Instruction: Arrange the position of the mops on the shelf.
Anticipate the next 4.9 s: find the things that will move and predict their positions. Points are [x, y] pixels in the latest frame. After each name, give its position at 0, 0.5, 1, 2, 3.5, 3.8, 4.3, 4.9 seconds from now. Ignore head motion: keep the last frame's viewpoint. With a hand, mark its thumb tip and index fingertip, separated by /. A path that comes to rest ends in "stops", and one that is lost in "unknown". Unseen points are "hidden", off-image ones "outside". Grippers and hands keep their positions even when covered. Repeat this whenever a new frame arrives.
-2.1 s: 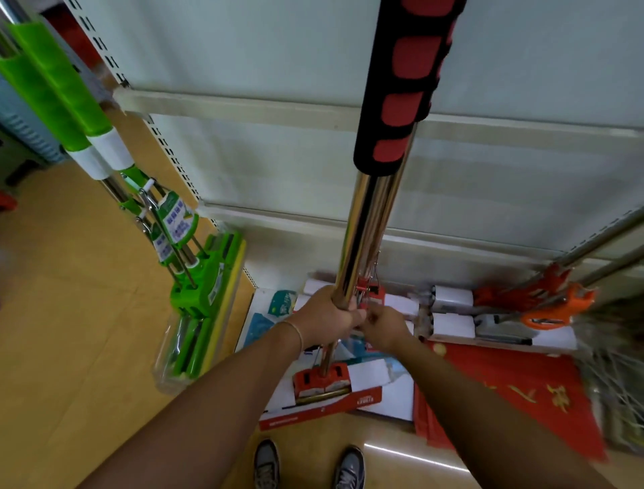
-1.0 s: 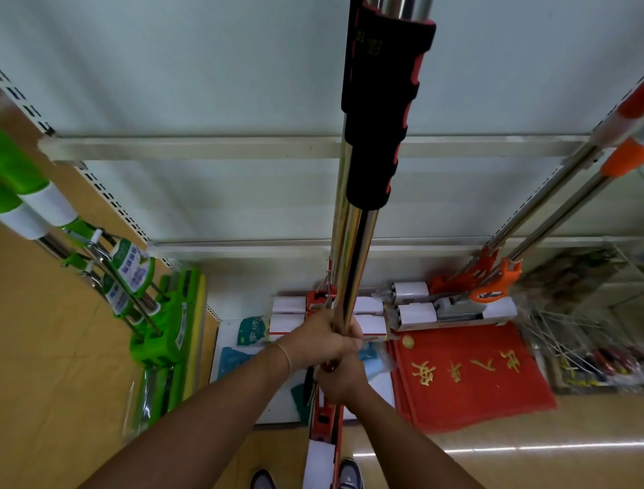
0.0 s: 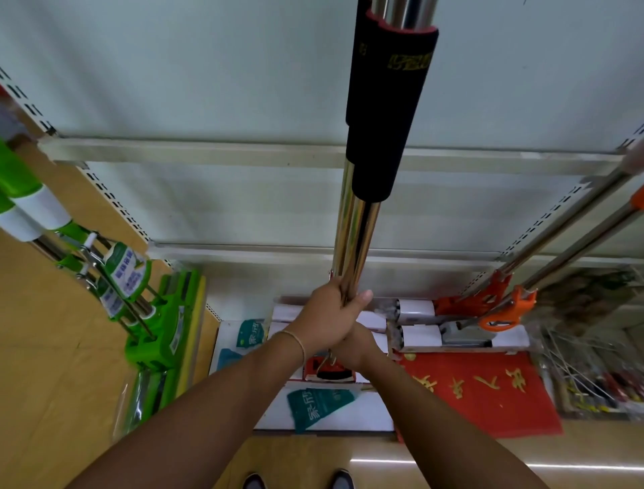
red mop with black foam grip: [366, 217] [365, 205] [369, 172] [366, 164] [356, 174] stops
green sponge mop: [5, 207] [5, 207] [5, 207] [5, 207] [5, 207] [5, 207] [13, 172] [58, 172]
green sponge mop: [14, 173] [14, 173] [14, 173] [14, 173] [14, 173] [14, 173] outside outside
left hand: [370, 288]/[362, 292] [377, 232]/[344, 216] [394, 166]/[370, 153] [401, 169]/[363, 153] outside outside [33, 230]/[38, 209] [77, 253]/[77, 252]
right hand: [325, 332]/[321, 336] [338, 278]/[336, 274] [339, 245]/[350, 238] [334, 242]/[348, 248] [64, 329]/[118, 292] [49, 278]/[93, 247] [71, 268]/[73, 234] [93, 276]/[112, 239]

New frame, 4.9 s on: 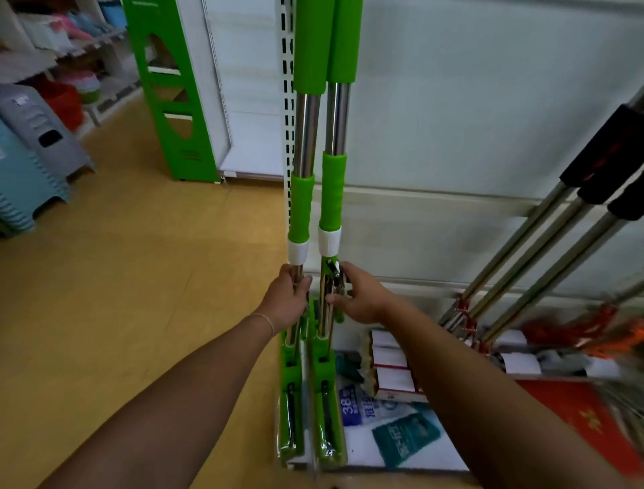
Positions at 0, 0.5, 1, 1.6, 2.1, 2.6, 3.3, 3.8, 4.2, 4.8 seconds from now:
green sponge mop: [301, 209] [257, 209] [233, 214] [244, 219] [268, 223] [277, 224] [295, 228] [316, 220] [320, 208] [325, 192]
green sponge mop: [332, 192] [318, 199] [285, 198] [306, 169] [308, 163] [297, 172] stops
left hand: [308, 276]/[302, 275] [257, 290]/[250, 285] [222, 304]/[213, 299] [238, 305]/[227, 305] [268, 304]/[260, 305] [281, 311]/[275, 311] [294, 321]/[293, 322] [322, 304]/[316, 296] [330, 241]/[287, 207] [333, 209]/[327, 210]
right hand: [327, 296]/[331, 266] [315, 301]/[329, 282] [284, 293]/[312, 284] [301, 255]/[323, 255] [296, 254]/[315, 249] [286, 368]/[288, 319] [267, 393]/[278, 355] [278, 349]/[298, 337] [290, 315]/[307, 321] [299, 294]/[310, 297]

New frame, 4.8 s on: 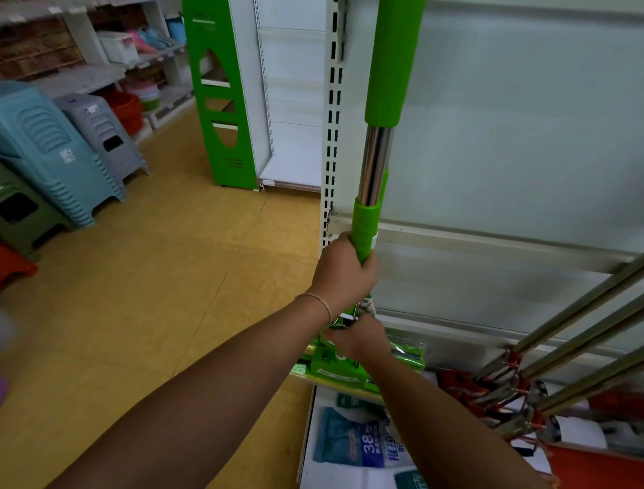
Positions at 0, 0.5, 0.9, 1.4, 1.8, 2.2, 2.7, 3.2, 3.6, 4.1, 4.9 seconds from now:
left hand: [371, 250]/[364, 251] [383, 249]/[358, 232] [394, 212]/[354, 183] [399, 138]/[376, 126] [390, 137]/[380, 120] [408, 145]/[360, 111] [398, 248]/[362, 194] [379, 274]/[346, 230] [385, 346]/[362, 301] [513, 445]/[475, 369] outside
right hand: [326, 333]/[338, 338] [327, 332]/[348, 349] [336, 294]/[371, 288] [339, 252]/[358, 245] [344, 253]/[358, 247] [334, 254]/[359, 250] [373, 289]/[402, 254] [377, 295]/[397, 267] [388, 349]/[415, 308] [578, 455]/[608, 393] outside

